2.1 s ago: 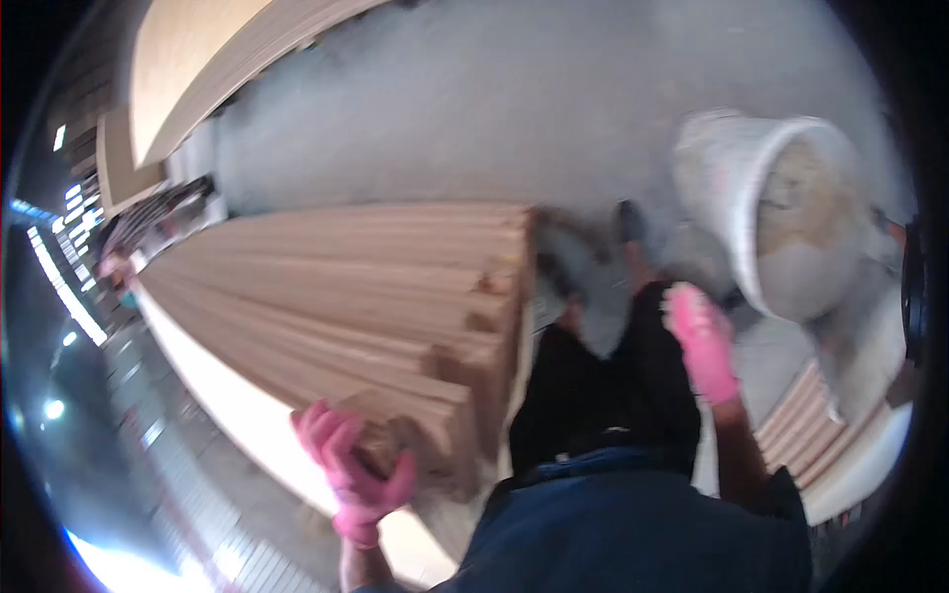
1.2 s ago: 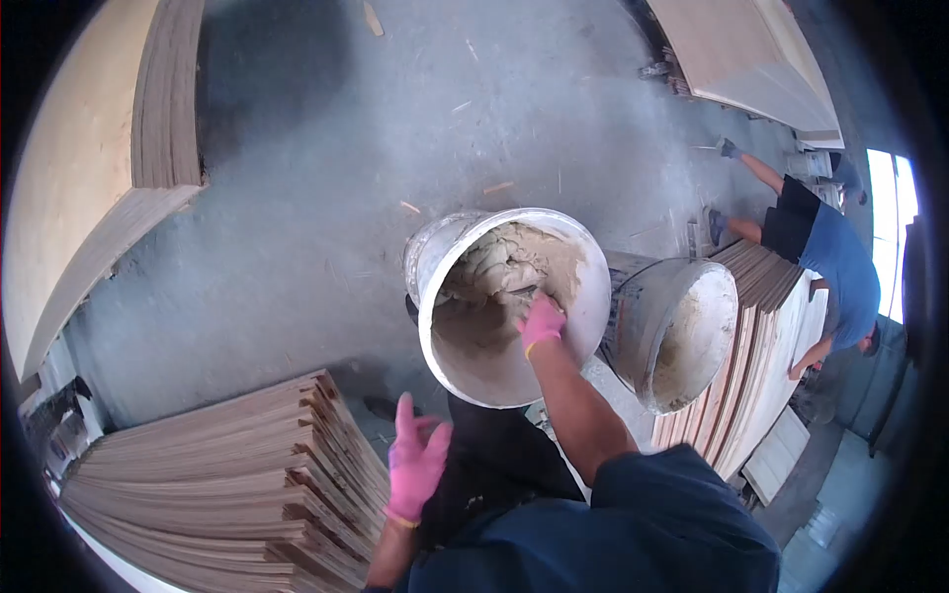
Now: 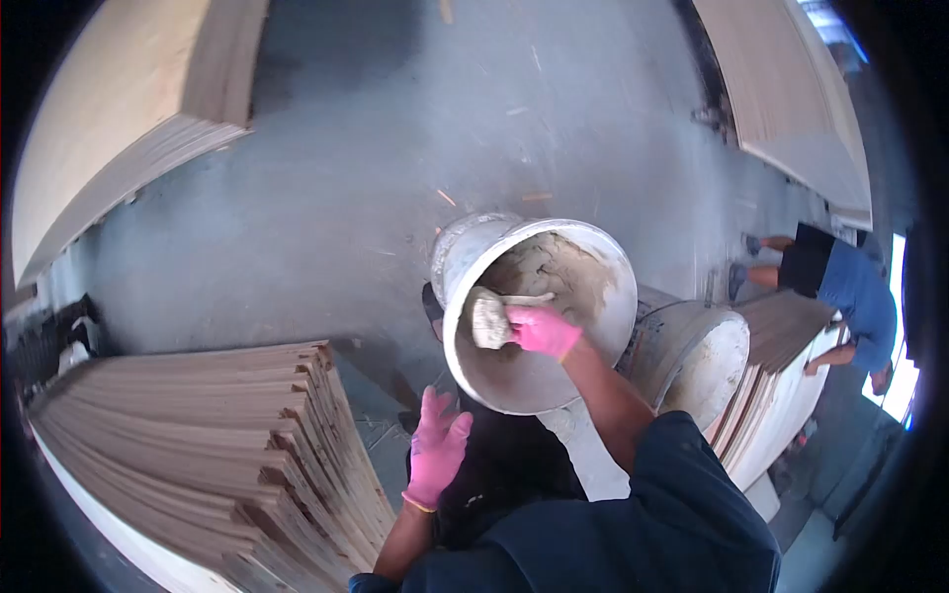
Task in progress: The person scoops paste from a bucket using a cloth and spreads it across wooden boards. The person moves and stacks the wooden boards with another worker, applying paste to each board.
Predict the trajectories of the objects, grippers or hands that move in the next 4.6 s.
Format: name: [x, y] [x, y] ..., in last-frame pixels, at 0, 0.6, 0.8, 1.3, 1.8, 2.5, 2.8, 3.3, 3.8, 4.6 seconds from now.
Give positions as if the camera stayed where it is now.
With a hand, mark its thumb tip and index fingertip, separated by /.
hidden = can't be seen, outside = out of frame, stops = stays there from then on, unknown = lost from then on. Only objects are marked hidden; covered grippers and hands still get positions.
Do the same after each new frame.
putty knife with paste: [501, 314] outside outside outside outside outside outside outside outside outside
left hand: [466, 421]/[430, 391] outside outside [539, 580]/[537, 577] outside outside outside outside outside outside
right hand: [500, 337]/[489, 322] outside outside outside outside outside outside outside outside outside

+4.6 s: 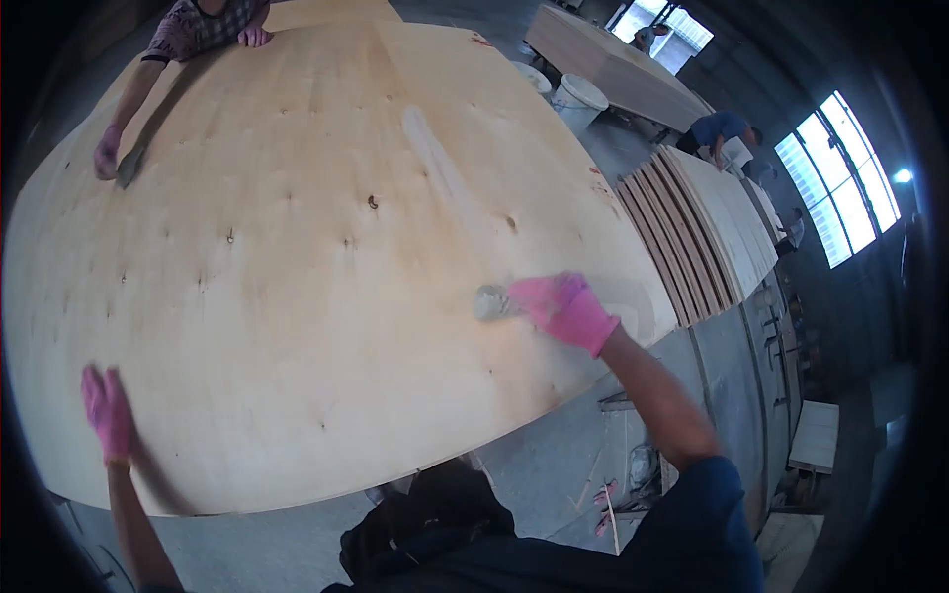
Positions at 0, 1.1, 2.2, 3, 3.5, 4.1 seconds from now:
putty knife with paste: [507, 301] [357, 209] [110, 257] [152, 153] [99, 302] [90, 414]
left hand: [107, 373]/[88, 367] [68, 329]/[56, 314] [66, 336]/[51, 314] [32, 349]/[24, 335] [31, 358]/[23, 342] unknown
right hand: [521, 307]/[510, 288] [352, 211]/[355, 193] [99, 247]/[121, 232] [141, 145]/[156, 141] [99, 312]/[104, 298] [84, 416]/[92, 403]

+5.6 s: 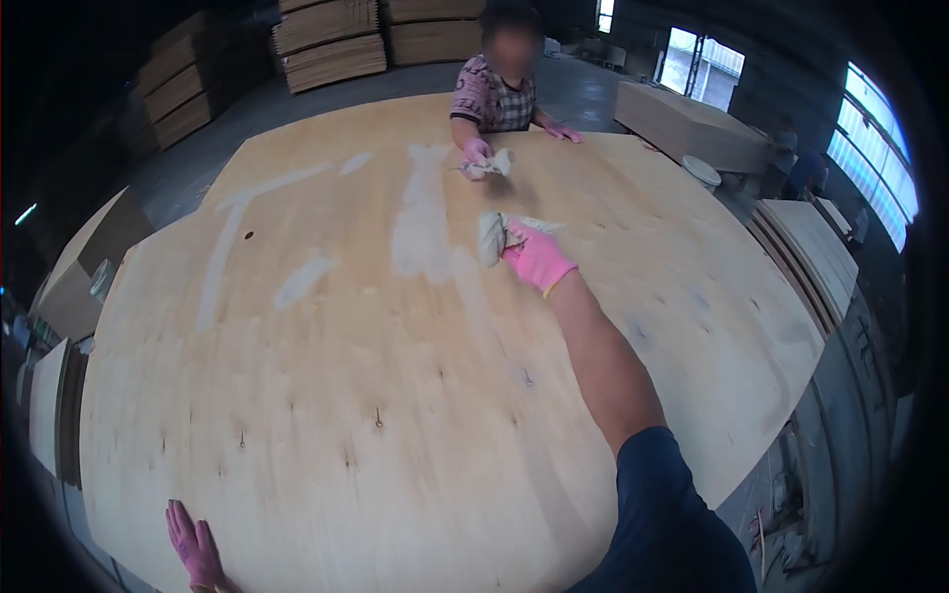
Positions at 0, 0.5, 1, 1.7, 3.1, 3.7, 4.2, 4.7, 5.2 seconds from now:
putty knife with paste: [509, 234] [513, 225] [508, 228] [491, 217] [473, 213] [470, 255] [514, 470] outside [386, 421]
left hand: [198, 523]/[174, 504] [197, 523]/[174, 502] [199, 528]/[176, 507] [196, 525]/[176, 504] [196, 522]/[174, 504] [197, 524]/[175, 504] [196, 529]/[173, 512] [197, 543]/[176, 516] [151, 524]/[134, 510]
right hand: [508, 225]/[501, 221] [514, 227]/[501, 213] [507, 241]/[500, 218] [500, 205]/[488, 204] [471, 201]/[470, 200] [460, 254]/[472, 238] [512, 475]/[504, 460] outside [384, 411]/[397, 399]

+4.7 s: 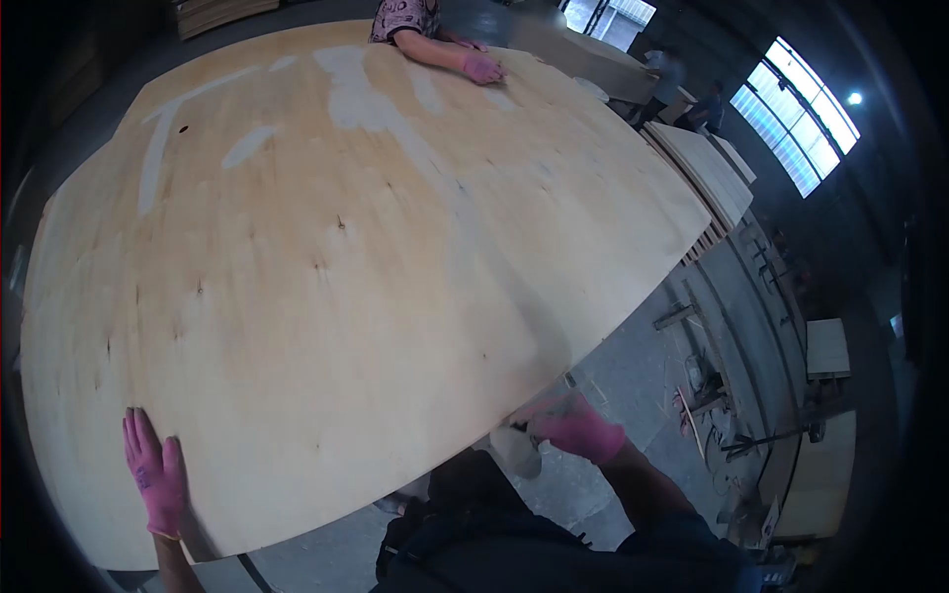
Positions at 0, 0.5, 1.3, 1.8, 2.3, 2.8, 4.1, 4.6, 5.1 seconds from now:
putty knife with paste: [520, 437] [353, 212] [175, 355] [141, 213] [133, 381] [149, 486] [43, 388] [22, 331] hidden
left hand: [161, 440]/[133, 412] [109, 466]/[89, 458] [74, 466]/[56, 449] unknown
right hand: [529, 426]/[515, 415] [354, 196]/[361, 192] [165, 347]/[172, 339] [129, 204]/[140, 201] [135, 391]/[137, 374] [142, 484]/[146, 471] [37, 384]/[42, 369] unknown

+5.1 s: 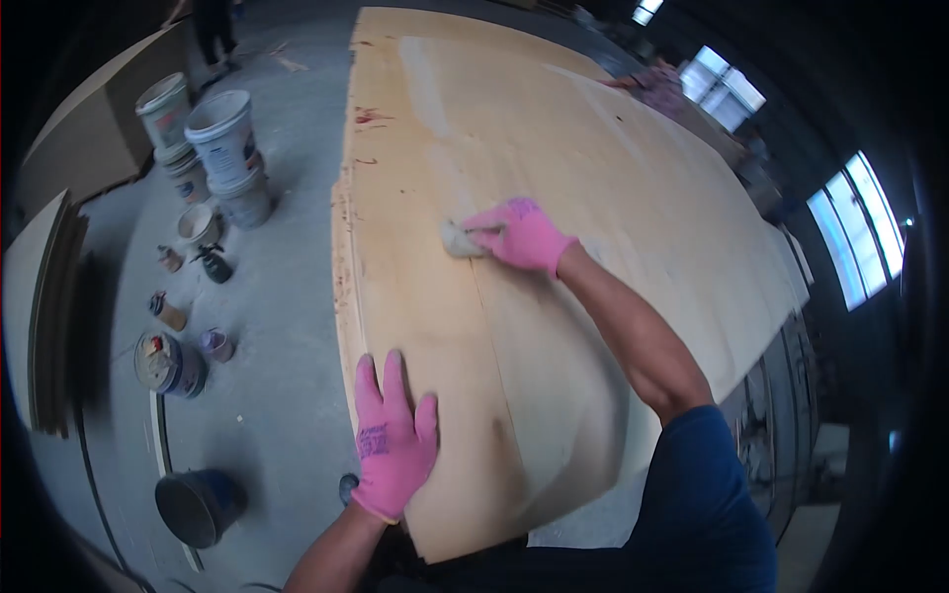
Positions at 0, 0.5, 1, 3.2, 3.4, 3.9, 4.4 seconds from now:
putty knife with paste: [470, 234] [526, 384] [518, 535] outside outside outside outside
left hand: [426, 402]/[389, 358] [312, 510]/[285, 477] [288, 492]/[282, 467] [269, 61]/[268, 63] [276, 51]/[276, 52] outside [373, 8]/[374, 11]
right hand: [476, 240]/[471, 227] [536, 389]/[532, 368] [529, 551]/[524, 532] outside outside outside outside

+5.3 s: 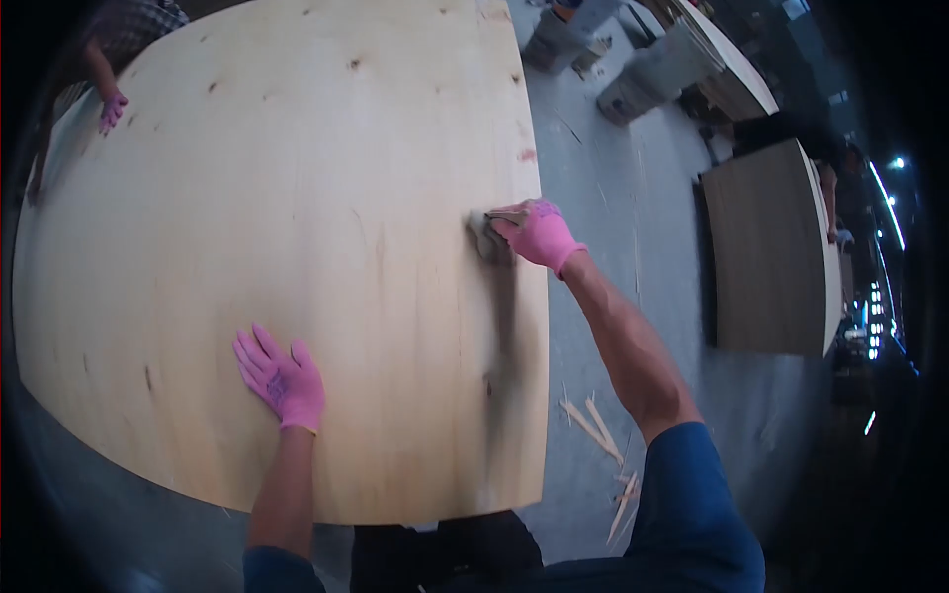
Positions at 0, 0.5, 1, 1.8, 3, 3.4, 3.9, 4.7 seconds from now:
putty knife with paste: [495, 230] [502, 417] [482, 521] [225, 505] [128, 211] [153, 219] [160, 228] [138, 470]
left hand: [294, 345]/[252, 328] [220, 420]/[191, 396] [205, 424]/[180, 405] [112, 405]/[95, 393] [78, 329]/[63, 314] [80, 330]/[64, 313] [80, 328]/[65, 312] [53, 353]/[46, 342]
right hand: [499, 227]/[499, 223] [519, 419]/[517, 397] [491, 527]/[488, 517] [231, 511]/[235, 505] [123, 197]/[135, 199] [152, 218]/[155, 209] [160, 218]/[166, 215] [141, 475]/[137, 464]

